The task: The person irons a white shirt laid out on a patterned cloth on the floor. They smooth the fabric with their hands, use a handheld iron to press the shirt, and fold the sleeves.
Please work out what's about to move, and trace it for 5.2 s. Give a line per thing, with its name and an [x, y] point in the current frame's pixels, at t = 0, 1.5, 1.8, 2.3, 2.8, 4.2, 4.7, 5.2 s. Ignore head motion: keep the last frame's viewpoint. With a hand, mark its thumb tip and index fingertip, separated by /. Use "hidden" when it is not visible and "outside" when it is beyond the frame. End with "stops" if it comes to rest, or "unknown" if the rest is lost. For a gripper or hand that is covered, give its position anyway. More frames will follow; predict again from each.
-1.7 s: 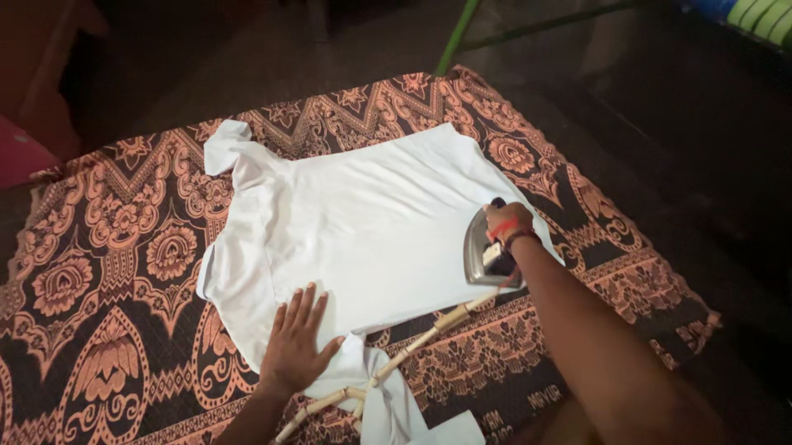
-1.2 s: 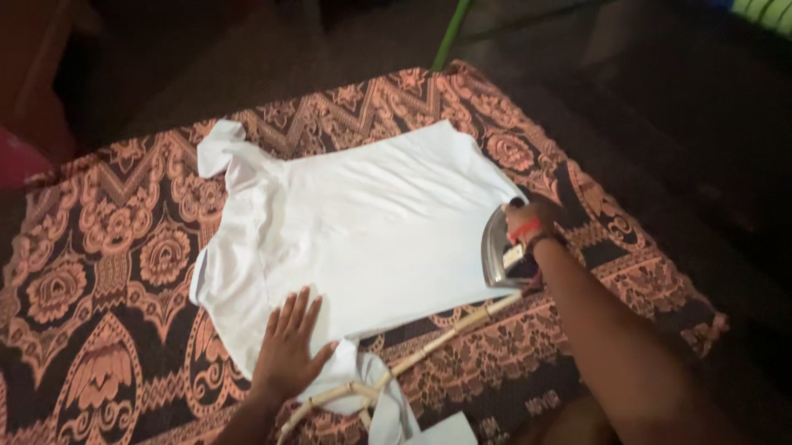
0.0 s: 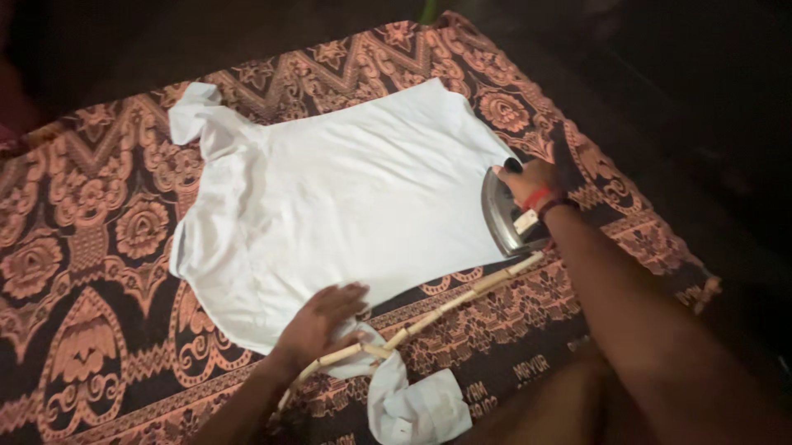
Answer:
metal iron with black handle: [511, 213] [492, 196] [487, 208] [481, 218] [511, 252] [511, 252] [487, 242] [486, 239]
white long-sleeved shirt: [346, 204] [346, 204] [346, 204] [346, 204] [361, 226] [335, 260] [335, 260] [332, 236]
iron cord covered in beige tube segments: [390, 347] [390, 347] [390, 347] [390, 347] [383, 378] [419, 404] [416, 418] [416, 418]
left hand: [364, 335]/[364, 304] [290, 285]/[250, 259] [289, 284]/[250, 258] [348, 302]/[335, 291] [379, 363]/[357, 321] [375, 394]/[372, 393] [357, 337]/[336, 303] [354, 335]/[351, 335]
right hand: [495, 170]/[516, 194] [471, 166]/[501, 169] [466, 188]/[494, 188] [458, 198]/[487, 177] [435, 386]/[441, 366] [497, 306]/[509, 323] [478, 201]/[486, 185] [475, 222]/[486, 202]

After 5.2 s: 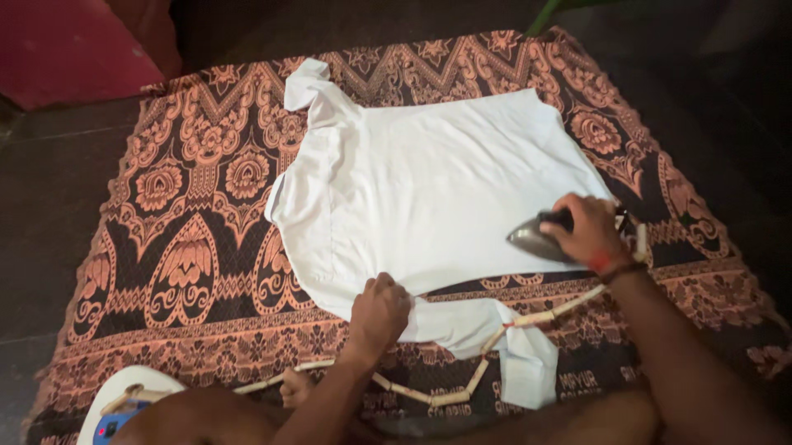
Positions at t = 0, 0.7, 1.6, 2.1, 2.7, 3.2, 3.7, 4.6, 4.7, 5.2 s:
metal iron with black handle: [557, 237] [517, 240] [433, 244] [381, 253] [337, 245] [300, 249] [287, 254] [333, 275] [346, 263] [385, 245]
white long-sleeved shirt: [421, 198] [434, 198] [430, 193] [419, 196] [410, 205] [396, 198] [391, 203] [409, 204] [411, 202] [427, 196]
left hand: [406, 300]/[403, 300] [400, 301]/[399, 297] [318, 262]/[309, 244] [298, 264]/[296, 249] [312, 288]/[284, 249] [299, 284]/[269, 248] [254, 247]/[257, 232] [307, 272]/[290, 257] [309, 274]/[288, 257] [360, 275]/[332, 239]
right hand: [543, 226]/[558, 210] [501, 229]/[518, 211] [430, 235]/[447, 218] [380, 236]/[402, 220] [332, 226]/[357, 218] [303, 233]/[327, 223] [289, 240]/[313, 230] [337, 255]/[359, 243] [348, 246]/[374, 238] [379, 218]/[398, 212]

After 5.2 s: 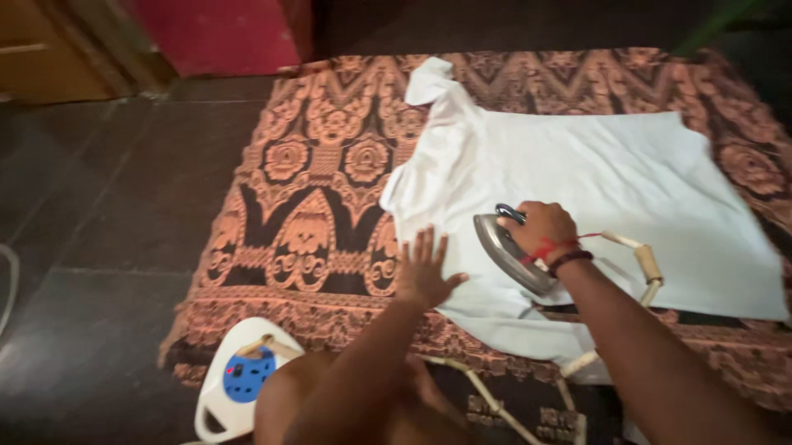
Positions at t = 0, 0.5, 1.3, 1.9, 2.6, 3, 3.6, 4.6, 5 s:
metal iron with black handle: [515, 247] [608, 251] [707, 260] [759, 285] outside outside stops
white long-sleeved shirt: [563, 210] [563, 210] [563, 210] [563, 210] [563, 210] [589, 207] [580, 208] [583, 206] [567, 194]
left hand: [467, 274]/[442, 233] [465, 276]/[446, 234] [470, 288]/[465, 244] [469, 288]/[469, 241] [468, 282]/[463, 241] [486, 327]/[488, 296] [507, 308]/[506, 305] [499, 283]/[495, 273] [475, 239]/[469, 244]
right hand: [500, 220]/[518, 217] [596, 214]/[615, 222] [703, 220]/[718, 237] [770, 244]/[791, 262] outside [605, 344]/[639, 332] [646, 394]/[662, 372] [691, 289]/[681, 292] [730, 241]/[704, 220]

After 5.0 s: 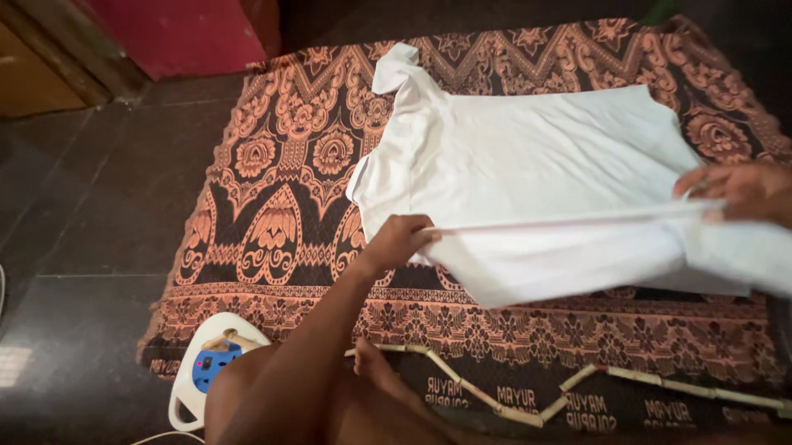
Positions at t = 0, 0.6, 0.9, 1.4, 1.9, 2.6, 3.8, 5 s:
white long-sleeved shirt: [526, 185] [518, 180] [513, 189] [512, 183] [519, 189] [529, 189] [532, 227] [542, 230]
left hand: [436, 236]/[432, 241] [409, 219]/[403, 214] [406, 220]/[401, 221] [405, 220]/[399, 222] [375, 219]/[348, 225] [391, 234]/[387, 245] [381, 245]/[350, 233] [496, 270]/[471, 203]
right hand: [697, 224]/[673, 204] [633, 199]/[653, 164] [667, 186]/[658, 173] [661, 148]/[680, 144] [616, 289]/[620, 299] [673, 273]/[658, 283] [662, 321]/[688, 328] [581, 285]/[633, 221]

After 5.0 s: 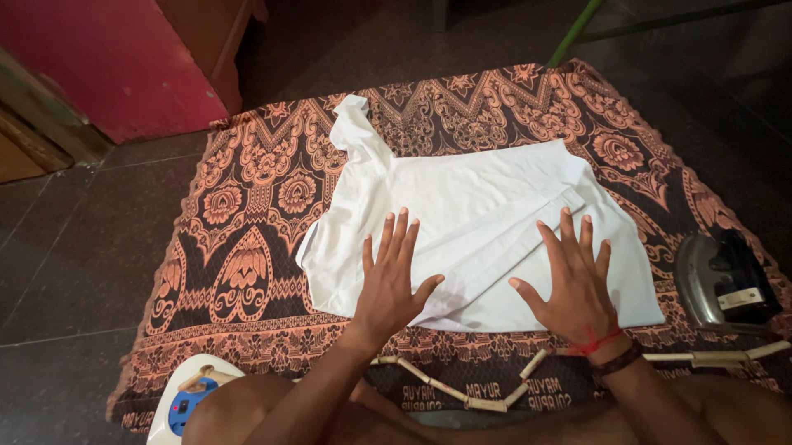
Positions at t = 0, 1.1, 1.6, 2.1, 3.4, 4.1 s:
metal iron with black handle: [723, 282] [723, 282] [723, 282] [723, 282] [539, 258] [504, 267]
left hand: [441, 277]/[412, 222] [438, 273]/[409, 220] [437, 273]/[408, 219] [461, 320]/[453, 268] [428, 283]/[418, 250] [430, 314]/[405, 260]
right hand: [513, 282]/[544, 223] [516, 281]/[547, 223] [518, 281]/[549, 225] [597, 275]/[632, 234] [556, 249]/[554, 224] [500, 248]/[502, 229]

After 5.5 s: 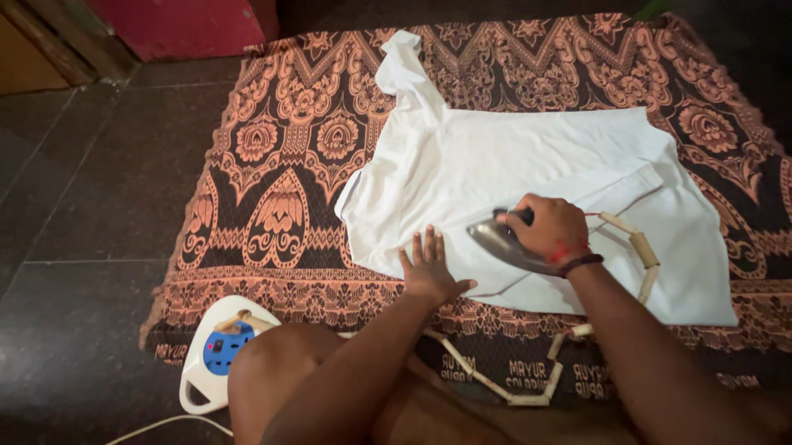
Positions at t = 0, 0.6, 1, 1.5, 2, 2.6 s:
metal iron with black handle: [516, 241] [509, 244] [553, 230] [590, 223] [615, 206] [663, 248]
left hand: [476, 285]/[438, 232] [477, 290]/[432, 231] [474, 290]/[429, 234] [489, 291]/[486, 230] [497, 299]/[488, 246] [496, 289]/[491, 247]
right hand: [501, 221]/[520, 219] [488, 221]/[508, 218] [535, 199]/[560, 204] [577, 194]/[602, 203] [610, 170]/[631, 184] [649, 214]/[674, 221]

